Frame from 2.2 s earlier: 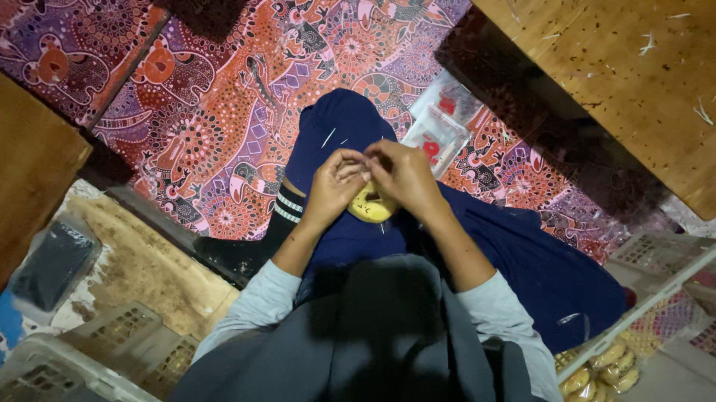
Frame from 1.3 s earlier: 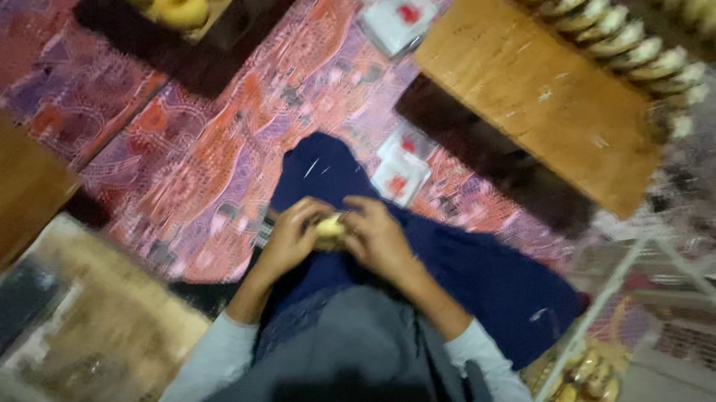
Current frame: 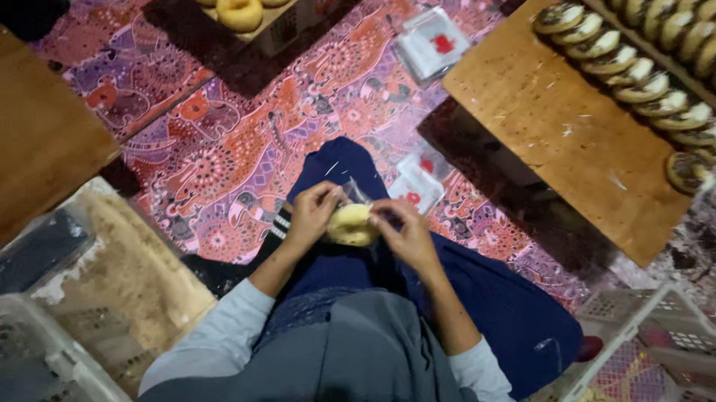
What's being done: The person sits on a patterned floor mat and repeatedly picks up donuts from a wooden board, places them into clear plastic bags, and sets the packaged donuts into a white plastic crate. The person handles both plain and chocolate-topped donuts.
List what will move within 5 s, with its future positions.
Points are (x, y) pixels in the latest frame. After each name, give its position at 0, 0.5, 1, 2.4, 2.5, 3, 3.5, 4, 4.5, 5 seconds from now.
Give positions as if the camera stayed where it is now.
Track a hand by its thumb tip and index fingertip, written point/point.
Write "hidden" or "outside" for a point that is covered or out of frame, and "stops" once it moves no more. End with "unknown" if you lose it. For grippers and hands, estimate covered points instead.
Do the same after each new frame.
donut in clear plastic bag: (352, 224) (358, 226) (357, 231) (344, 229) (347, 237) (359, 225) (364, 218) (353, 214) (350, 203) (449, 210)
left hand: (341, 186)/(345, 194) (348, 202)/(351, 198) (347, 198)/(350, 199) (333, 198)/(340, 196) (338, 201)/(343, 198) (343, 198)/(353, 194) (348, 200)/(356, 194) (314, 179)/(339, 187) (331, 189)/(324, 202) (424, 174)/(429, 155)
right hand: (372, 217)/(373, 208) (375, 185)/(374, 171) (367, 199)/(376, 175) (355, 204)/(352, 191) (353, 206)/(344, 183) (407, 197)/(411, 181) (415, 183)/(416, 168) (371, 207)/(364, 195) (378, 193)/(386, 207) (470, 198)/(463, 203)

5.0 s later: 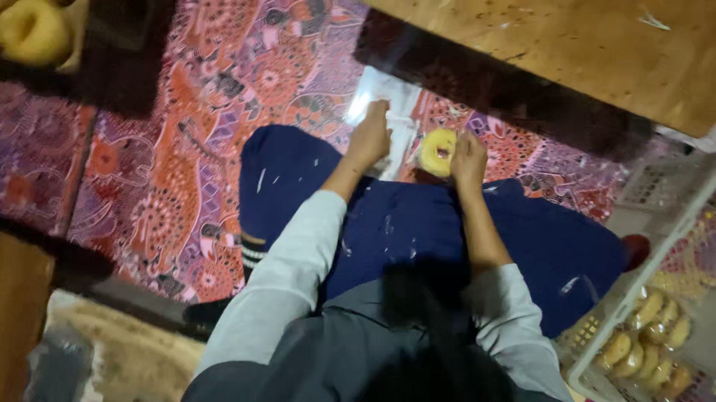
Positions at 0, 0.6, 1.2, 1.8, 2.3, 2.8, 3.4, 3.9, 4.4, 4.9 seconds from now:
donut in clear plastic bag: (440, 152) (465, 161) stops
chocolate sprinkle and cream donut: hidden hidden hidden outside outside (462, 63) (357, 138) (348, 148) (350, 147) (352, 196)
clear plastic bag with red logo: (383, 121) (393, 110) (531, 69) (490, 8) (528, 6) (444, 70) (382, 117) (378, 126) (376, 123) (369, 167)
left hand: (390, 131)/(386, 107) (392, 106)/(385, 72) (525, 53)/(525, 20) outside (514, 13)/outside (430, 128)/(395, 94) (351, 109)/(342, 87) (359, 118)/(349, 93) (339, 116)/(335, 91) (327, 149)/(322, 135)
right hand: (458, 133)/(453, 139) (414, 114)/(412, 105) (510, 110)/(519, 80) (667, 10)/outside (512, 42)/outside (429, 104)/(472, 51) (402, 145)/(403, 128) (378, 142)/(385, 119) (435, 141)/(431, 138) (377, 182)/(366, 151)

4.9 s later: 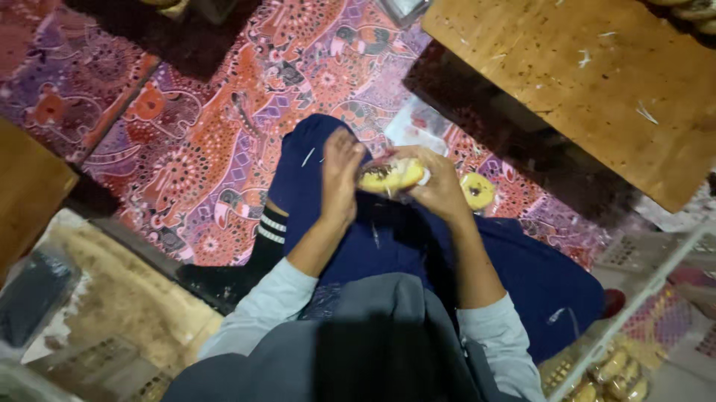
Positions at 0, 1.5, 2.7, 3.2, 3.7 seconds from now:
chocolate sprinkle and cream donut: (390, 174) (390, 159) (484, 202) hidden hidden
clear plastic bag with red logo: (390, 172) (392, 156) (484, 200) hidden hidden
left hand: (357, 146)/(354, 134) (366, 126)/(372, 118) (443, 116)/(438, 112) (458, 69)/(457, 57) (450, 80)/(452, 60)
right hand: (397, 185)/(394, 155) (364, 144)/(365, 135) (485, 91)/(501, 69) (468, 42)/(489, 15) unknown

